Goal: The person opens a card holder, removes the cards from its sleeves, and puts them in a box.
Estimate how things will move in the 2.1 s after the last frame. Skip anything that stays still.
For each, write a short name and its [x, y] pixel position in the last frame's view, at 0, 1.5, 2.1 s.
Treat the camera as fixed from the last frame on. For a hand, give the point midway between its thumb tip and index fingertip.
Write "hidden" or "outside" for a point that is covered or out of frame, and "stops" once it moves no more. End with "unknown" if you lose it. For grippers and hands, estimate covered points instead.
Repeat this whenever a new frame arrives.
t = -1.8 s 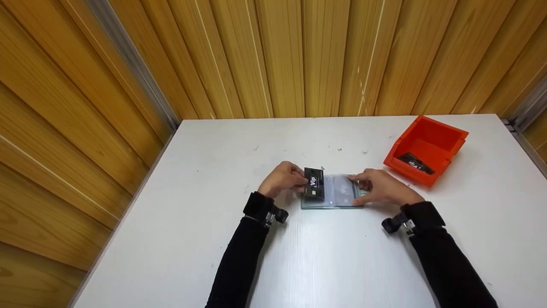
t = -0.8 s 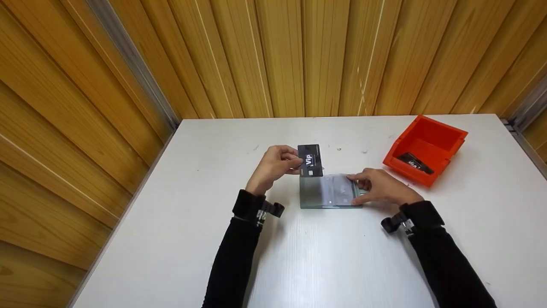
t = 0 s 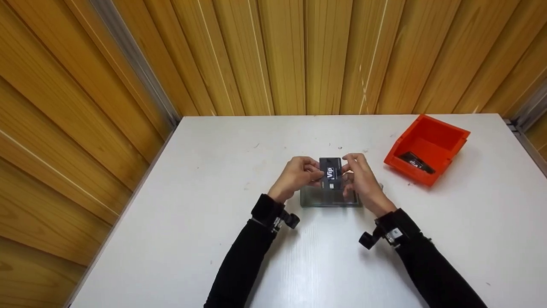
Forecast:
black VIP card: [331, 174] [348, 175] [359, 169]
left hand: [327, 176] [325, 193] [326, 193]
right hand: [351, 161] [358, 164] [369, 158]

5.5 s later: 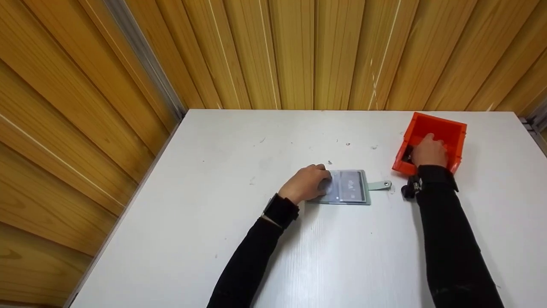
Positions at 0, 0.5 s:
right hand: [430, 147] [426, 120]

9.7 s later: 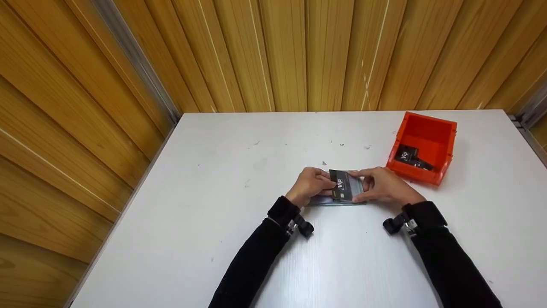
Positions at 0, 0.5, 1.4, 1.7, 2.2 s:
black VIP card: [340, 185] [329, 184] [318, 162] stops
left hand: [339, 186] [327, 185] [315, 164] stops
right hand: [355, 190] [356, 191] [355, 190] [356, 191] [359, 161]

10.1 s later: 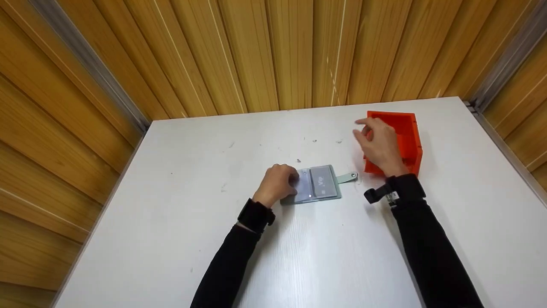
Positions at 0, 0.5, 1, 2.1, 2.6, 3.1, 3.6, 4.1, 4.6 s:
left hand: [301, 188] [301, 188] [300, 188] [299, 172] [306, 179] [302, 191] [315, 179] [317, 179] [320, 183]
right hand: [360, 129] [328, 177] [327, 176] [319, 169] [314, 182] [328, 182] stops

